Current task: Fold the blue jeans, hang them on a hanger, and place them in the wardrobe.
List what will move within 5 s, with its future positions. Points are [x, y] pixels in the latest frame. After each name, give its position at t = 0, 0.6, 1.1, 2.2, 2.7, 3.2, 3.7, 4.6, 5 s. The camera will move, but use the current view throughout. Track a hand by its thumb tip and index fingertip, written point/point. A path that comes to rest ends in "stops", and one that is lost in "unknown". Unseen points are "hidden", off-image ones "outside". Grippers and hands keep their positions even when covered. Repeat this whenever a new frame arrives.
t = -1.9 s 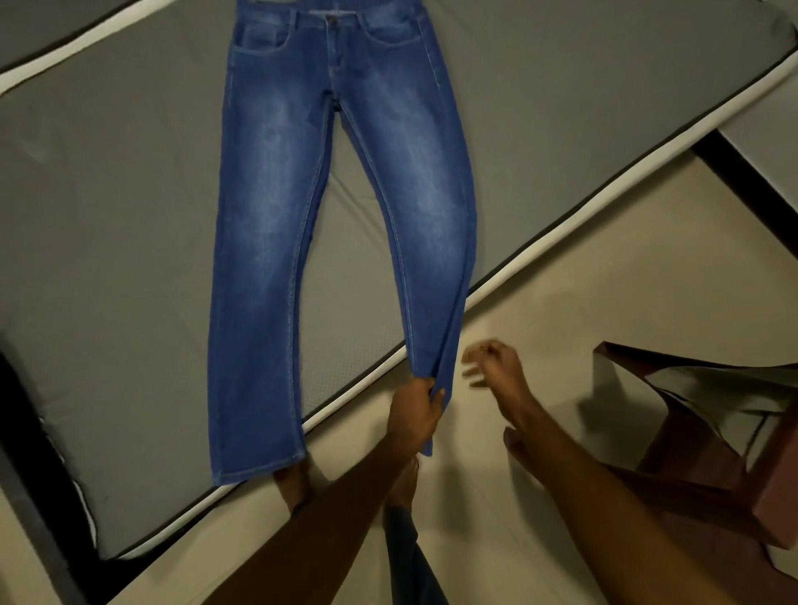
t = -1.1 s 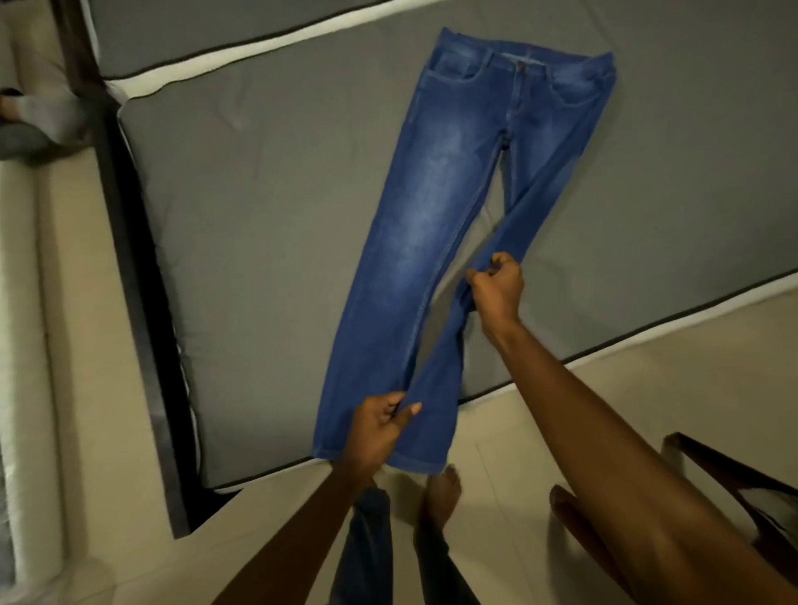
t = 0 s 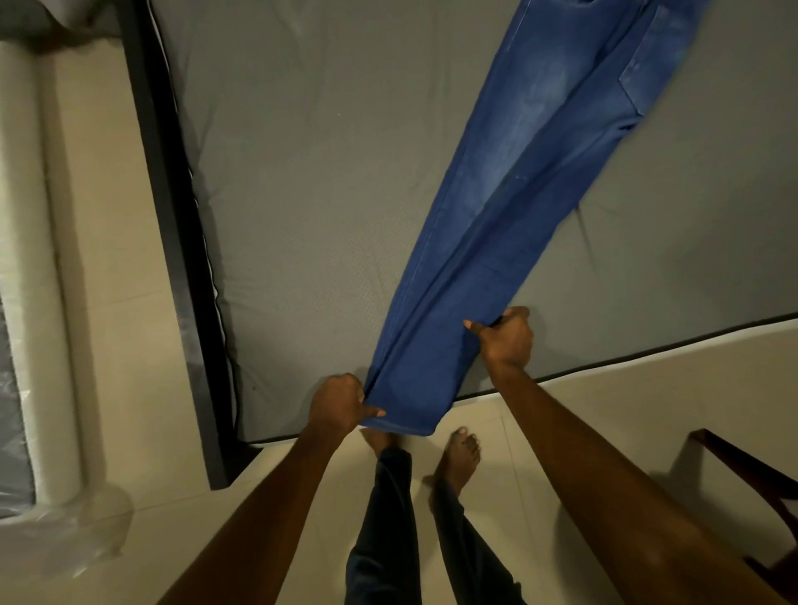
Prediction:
blue jeans: [517, 193] [527, 168] [554, 154] [523, 155] [523, 153] [515, 163] [501, 189] [498, 199] [497, 205]
left hand: [386, 413]/[357, 409] [483, 255]/[460, 244] [599, 109]/[571, 121] [521, 94]/[506, 99] [491, 182]/[473, 182] [470, 230]/[452, 232] [410, 327]/[390, 329] [359, 390]/[381, 349] [371, 425]/[399, 380]
right hand: [465, 321]/[501, 318] [539, 207]/[558, 204] outside/[694, 11] [568, 29]/outside [575, 18]/outside [519, 244]/[526, 258] [460, 346]/[472, 357] [416, 429]/[433, 417] [412, 457]/[418, 441]

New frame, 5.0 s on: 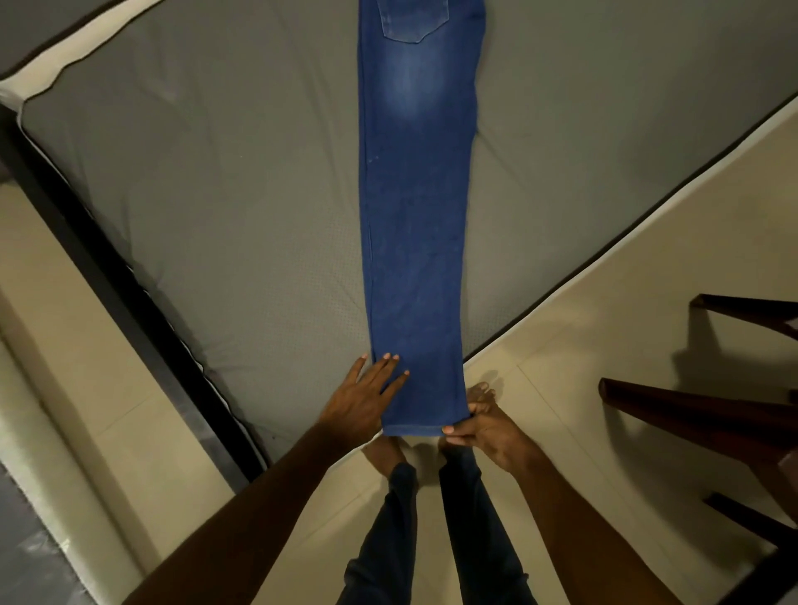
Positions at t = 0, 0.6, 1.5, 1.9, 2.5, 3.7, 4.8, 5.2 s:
blue jeans: [416, 175] [419, 157] [416, 5] [417, 20] [422, 53] [423, 214] [425, 212] [428, 205]
left hand: [394, 421]/[401, 369] [393, 364]/[398, 344] outside [381, 91]/[361, 102] [391, 170]/[364, 161] [415, 141]/[387, 141] [430, 156]/[417, 119] [427, 212]/[406, 172]
right hand: [442, 433]/[443, 416] [462, 372]/[462, 354] outside [457, 112]/[469, 137] [461, 173]/[457, 166] [454, 159]/[468, 165] [436, 174]/[458, 140] [435, 219]/[460, 184]

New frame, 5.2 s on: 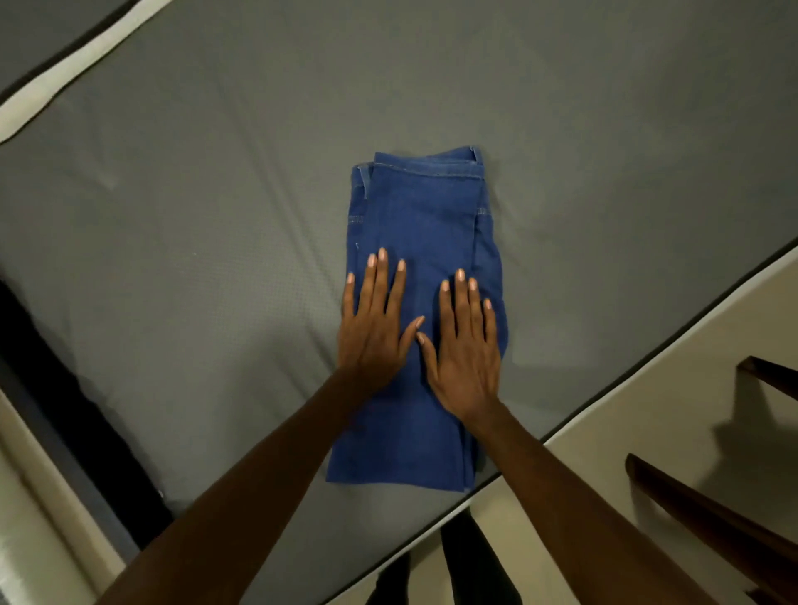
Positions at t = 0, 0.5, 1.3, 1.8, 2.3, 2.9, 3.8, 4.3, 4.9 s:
blue jeans: [418, 318] [419, 321] [419, 317] [445, 392] outside hidden hidden hidden hidden
left hand: [417, 324]/[389, 277] [401, 442]/[364, 385] [382, 409]/[364, 407] [417, 481]/[411, 438] unknown
right hand: [426, 336]/[457, 293] [412, 418]/[438, 369] [448, 422]/[468, 424] [531, 509]/[525, 480] unknown

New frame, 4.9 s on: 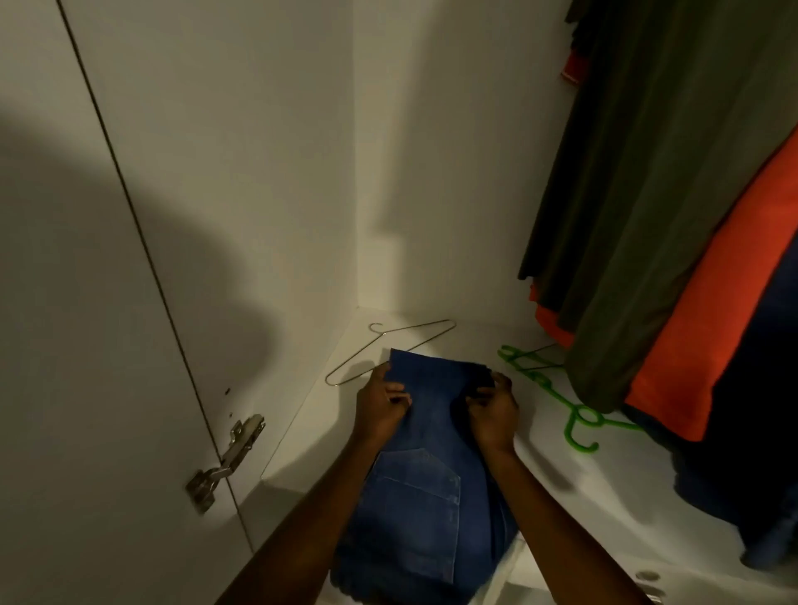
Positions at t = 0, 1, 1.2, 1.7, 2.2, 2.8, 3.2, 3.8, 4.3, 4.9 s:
blue jeans: [430, 468] [433, 469] [434, 466] [435, 467] [426, 474] [422, 472] [409, 478] [404, 465] [403, 469] [401, 482]
metal wire hanger: [393, 344] [426, 355] [429, 355] [447, 356] [442, 421] [441, 430] [428, 462] [431, 450] [421, 435] [418, 440]
left hand: [407, 406]/[392, 368] [414, 389]/[397, 373] [427, 392]/[401, 376] [431, 395]/[400, 377] [376, 366]/[362, 364] [419, 377]/[391, 370] [402, 358]/[389, 363] [369, 370]/[356, 371] [363, 383]/[349, 376] [370, 407]/[353, 404]
right hand: [471, 404]/[489, 375] [461, 359]/[465, 343] [464, 360]/[463, 352] [482, 366]/[473, 363] [455, 422]/[452, 419] [445, 447]/[436, 421] [422, 474]/[420, 458] [421, 444]/[425, 444] [414, 423]/[419, 419] [421, 424]/[420, 424]

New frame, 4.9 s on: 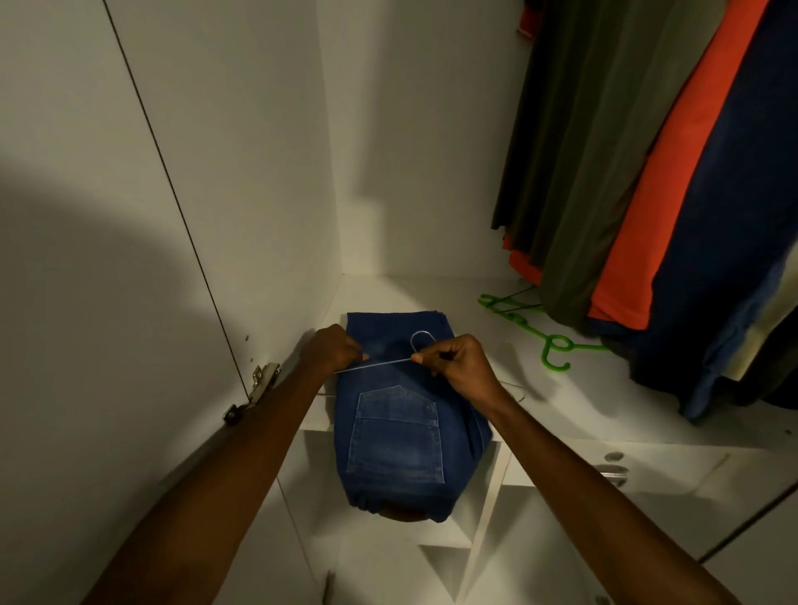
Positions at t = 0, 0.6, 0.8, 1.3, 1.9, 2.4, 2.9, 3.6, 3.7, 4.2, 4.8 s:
blue jeans: [405, 409] [417, 417] [421, 423] [415, 434] [435, 411] [440, 396] [448, 365] [424, 352] [429, 360] [480, 336] [427, 270]
metal wire hanger: [418, 368] [433, 347] [441, 351] [426, 393] [429, 330] [444, 292] [457, 224] [437, 181] [446, 187] [512, 155] [470, 30]
left hand: [370, 352]/[353, 353] [380, 403]/[348, 379] [384, 400]/[316, 361] [391, 394]/[307, 386] [390, 316]/[320, 340] [390, 294]/[340, 311] [414, 311]/[394, 292] [362, 236]/[354, 235] [339, 213]/[336, 213] [382, 146]/[369, 169] outside/[317, 17]
right hand: [418, 356]/[417, 357] [430, 332]/[426, 331] [435, 335]/[432, 337] [426, 376]/[421, 376] [437, 305]/[430, 317] [451, 253]/[448, 275] [468, 179]/[468, 200] [454, 144]/[443, 162] [463, 148]/[452, 168] [513, 112]/[505, 129] [557, 122]/[561, 110]

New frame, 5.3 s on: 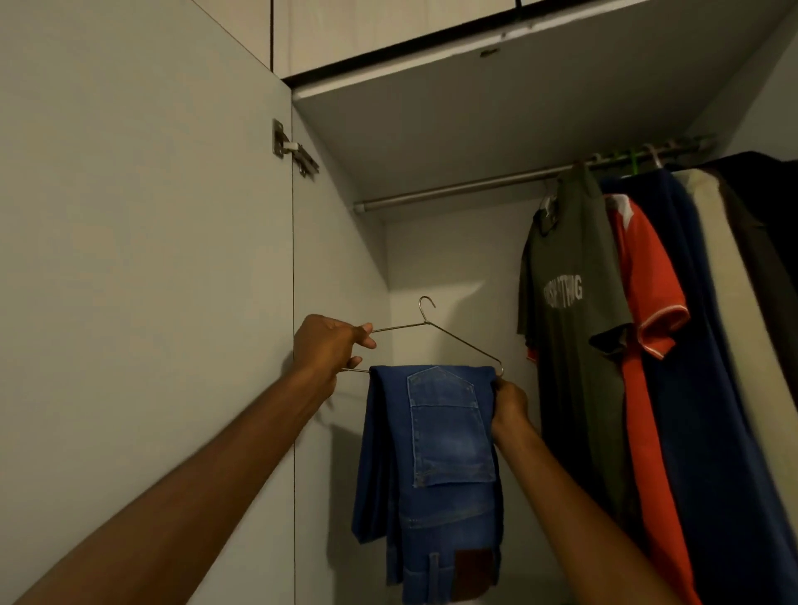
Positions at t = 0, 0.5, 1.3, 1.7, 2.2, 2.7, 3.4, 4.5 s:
blue jeans: [434, 474] [411, 369] [386, 307] [372, 296] [383, 306] [385, 306] [387, 299] [387, 299]
metal wire hanger: [426, 344] [414, 279] [387, 234] [379, 221] [386, 230] [388, 232] [391, 232] hidden
left hand: [371, 330]/[370, 337] [371, 253]/[353, 265] [359, 209]/[339, 209] [356, 189]/[336, 188] [362, 202]/[341, 200] [353, 207]/[331, 204] [357, 254]/[349, 259] outside
right hand: [485, 386]/[479, 387] [450, 313]/[461, 308] [420, 270]/[432, 267] [408, 263]/[419, 261] [414, 270]/[428, 270] [420, 263]/[414, 279] [414, 296]/[431, 291] outside

